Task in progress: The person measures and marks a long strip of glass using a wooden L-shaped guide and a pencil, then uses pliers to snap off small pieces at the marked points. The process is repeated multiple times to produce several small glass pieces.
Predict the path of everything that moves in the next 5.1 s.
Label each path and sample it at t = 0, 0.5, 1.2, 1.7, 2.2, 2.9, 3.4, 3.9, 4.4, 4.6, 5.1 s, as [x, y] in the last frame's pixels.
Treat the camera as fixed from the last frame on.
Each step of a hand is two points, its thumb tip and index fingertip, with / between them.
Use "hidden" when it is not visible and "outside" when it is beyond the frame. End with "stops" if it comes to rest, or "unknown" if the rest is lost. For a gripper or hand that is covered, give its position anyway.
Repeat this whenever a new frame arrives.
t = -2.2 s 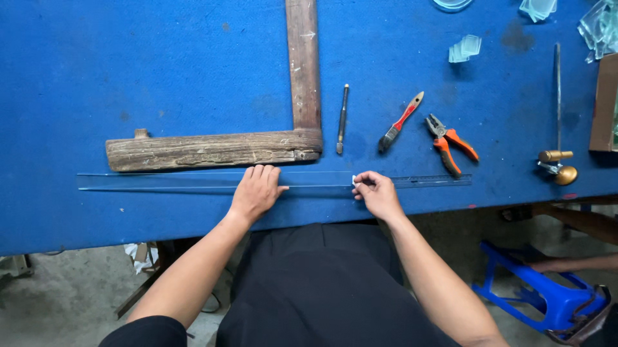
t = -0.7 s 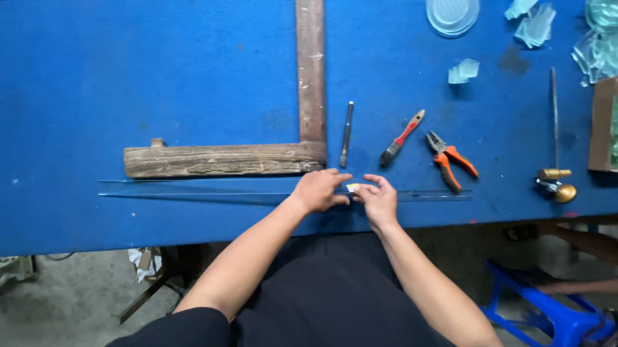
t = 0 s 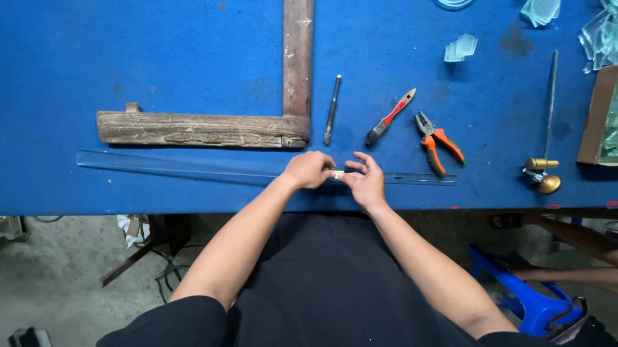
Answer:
long glass strip: [208, 169] [233, 206] [224, 168] [222, 167] [222, 167] [223, 167] [229, 177] [218, 170] stops
orange-handled pliers: [435, 140] [431, 139] [394, 182] [385, 182] [379, 180] [380, 178] [386, 178] [396, 167] [382, 172] [395, 167] [407, 151]
small folded white-and-yellow paper: [338, 174] [344, 175] [350, 178] [349, 177] [348, 178] [348, 175] [355, 176] [363, 163] [349, 174] [351, 168] [351, 157]
small square glass piece: hidden hidden hidden hidden hidden hidden hidden [363, 162] [346, 171] [345, 169] [359, 164]
left hand: [334, 173]/[334, 170] [340, 177]/[341, 176] [348, 178]/[347, 178] [346, 176]/[346, 177] [347, 176]/[346, 175] [325, 151]/[314, 156] [332, 157]/[323, 160] [328, 163]/[319, 161] [349, 180]/[346, 164] [346, 175]/[341, 161] [357, 170]/[352, 150]
right hand: [339, 177]/[355, 154] [424, 162]/[448, 129] [402, 194]/[396, 181] [396, 190]/[392, 180] [386, 194]/[383, 179] [389, 190]/[385, 180] [393, 188]/[390, 181] [398, 179]/[393, 171] [393, 182]/[381, 167] [407, 172]/[396, 160] [362, 166]/[360, 166]

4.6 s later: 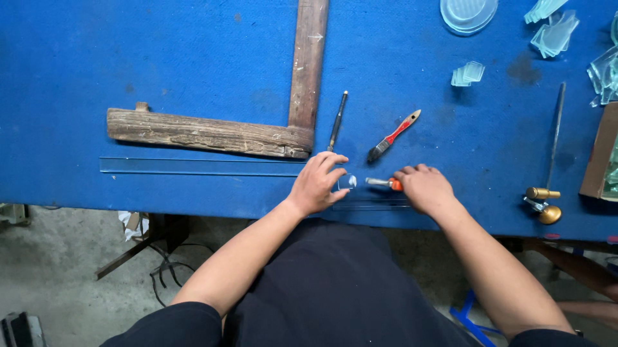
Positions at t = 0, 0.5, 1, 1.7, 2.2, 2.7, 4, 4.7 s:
orange-handled pliers: [396, 184] [407, 170] [407, 170] [407, 170] [416, 168] stops
wooden L-shaped guide: [290, 141] [290, 141] [290, 141] [290, 141] [290, 141] [289, 140] [296, 189] [299, 189]
black pen-style glass cutter: [338, 122] [338, 122] [338, 122] [338, 122] [338, 122] [338, 122] [338, 122] [400, 135]
small folded white-and-yellow paper: [352, 181] [353, 170] [353, 170] [353, 170] [353, 170] hidden hidden [389, 168]
small square glass piece: [346, 181] [360, 178] [487, 74] [478, 73] stops
left hand: [347, 188]/[343, 173] [358, 183]/[355, 163] [328, 178]/[322, 163] [302, 183]/[303, 158] [297, 180]/[299, 159] [265, 157]/[261, 125] [268, 208]/[271, 164] [283, 182]/[270, 160]
right hand: [408, 189]/[398, 177] [364, 180]/[362, 179] [488, 77]/[486, 83] [412, 150]/[412, 139] [413, 180]/[414, 152] [333, 168]/[328, 152] [329, 158]/[334, 149] [398, 154]/[405, 136]

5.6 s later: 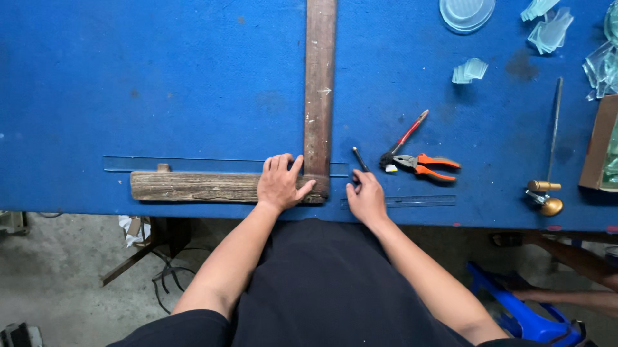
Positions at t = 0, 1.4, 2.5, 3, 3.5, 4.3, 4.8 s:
black pen-style glass cutter: [364, 168] [381, 168] stops
short clear ruler: [399, 201] [392, 196] [388, 187] stops
right hand: [350, 186]/[353, 172] [363, 192]/[365, 182] [357, 188]/[357, 177] [357, 188]/[354, 181] [348, 187]/[346, 175] stops

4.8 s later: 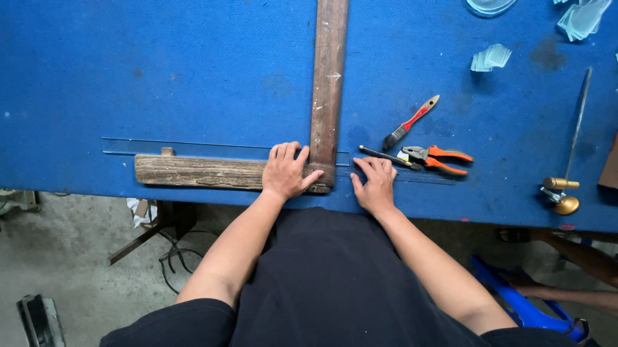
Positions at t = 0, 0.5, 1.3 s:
right hand: [353, 176]/[353, 162] [353, 176]/[355, 163] [359, 183]/[360, 176]

